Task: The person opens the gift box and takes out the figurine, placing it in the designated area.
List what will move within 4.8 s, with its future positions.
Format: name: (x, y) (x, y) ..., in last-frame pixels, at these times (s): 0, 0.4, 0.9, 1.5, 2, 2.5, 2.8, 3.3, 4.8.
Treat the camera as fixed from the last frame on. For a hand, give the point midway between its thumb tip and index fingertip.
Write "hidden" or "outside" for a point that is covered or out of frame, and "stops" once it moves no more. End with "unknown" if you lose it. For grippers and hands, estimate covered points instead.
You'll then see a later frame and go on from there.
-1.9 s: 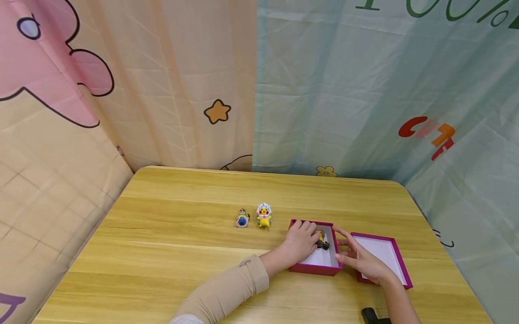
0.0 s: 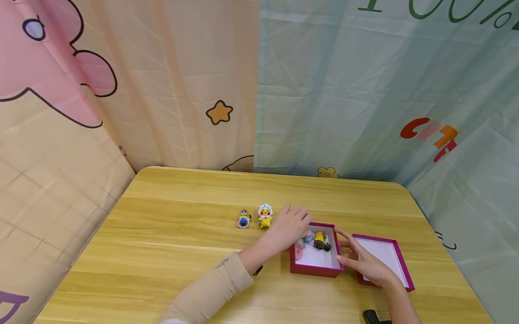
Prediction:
left hand: (307, 226) (286, 213) (258, 209) (233, 211) (222, 213) (224, 217) (225, 217) (224, 217) (266, 221)

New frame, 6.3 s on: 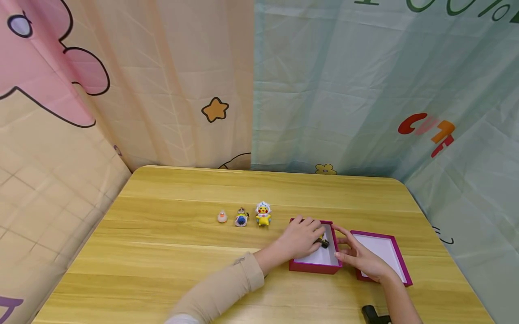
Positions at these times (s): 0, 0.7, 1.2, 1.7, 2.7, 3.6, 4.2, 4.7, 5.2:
yellow and black robot figurine: (322, 240) (322, 240) (324, 241) (323, 241) (323, 241) (320, 236) (303, 224) (276, 218) (246, 212)
left hand: (322, 239) (325, 240) (324, 240) (323, 241) (323, 241) (321, 233) (302, 224) (274, 217) (244, 212)

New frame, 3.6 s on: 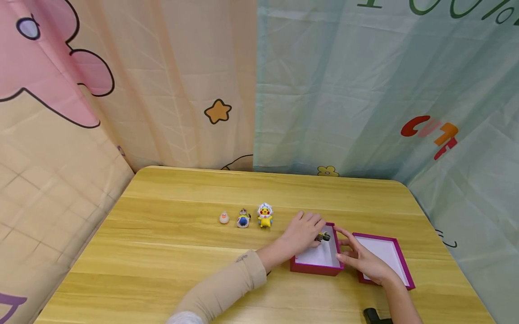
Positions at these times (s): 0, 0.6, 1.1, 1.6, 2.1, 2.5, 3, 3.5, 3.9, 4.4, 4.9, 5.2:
yellow and black robot figurine: (322, 238) (305, 225) (278, 219) (248, 213) (225, 209) (212, 212) (209, 217) stops
left hand: (322, 235) (304, 225) (276, 219) (246, 213) (223, 209) (210, 210) (205, 217) (204, 217) (204, 218) (204, 217) (212, 209) (227, 208)

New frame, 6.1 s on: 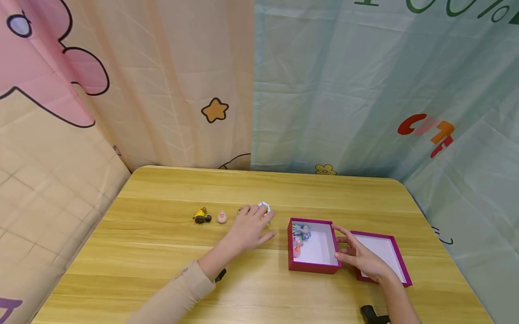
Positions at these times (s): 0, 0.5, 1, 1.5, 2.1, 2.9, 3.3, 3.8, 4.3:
left hand: (274, 225) (295, 228) (309, 234) (309, 236) (308, 236) (312, 236) stops

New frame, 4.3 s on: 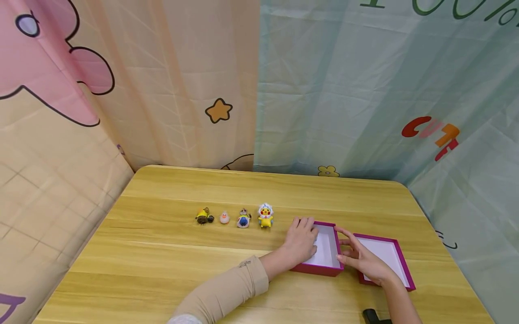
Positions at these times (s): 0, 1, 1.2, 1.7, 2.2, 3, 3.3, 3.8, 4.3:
small blue-green figurine: hidden hidden hidden hidden (296, 232) hidden hidden hidden (270, 239)
left hand: (315, 241) (321, 240) (322, 240) (316, 237) (299, 239) (276, 245) stops

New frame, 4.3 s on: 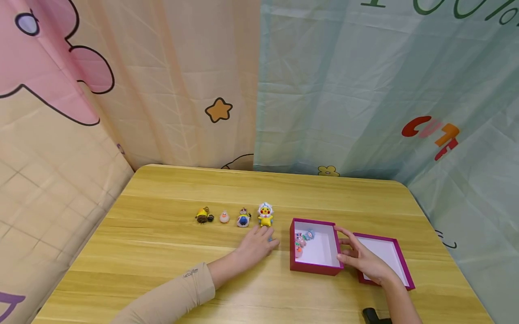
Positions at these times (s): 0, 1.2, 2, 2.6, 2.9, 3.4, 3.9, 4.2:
left hand: (273, 248) (285, 246) (309, 247) (307, 247) (307, 247) (305, 250) (312, 253) (313, 253)

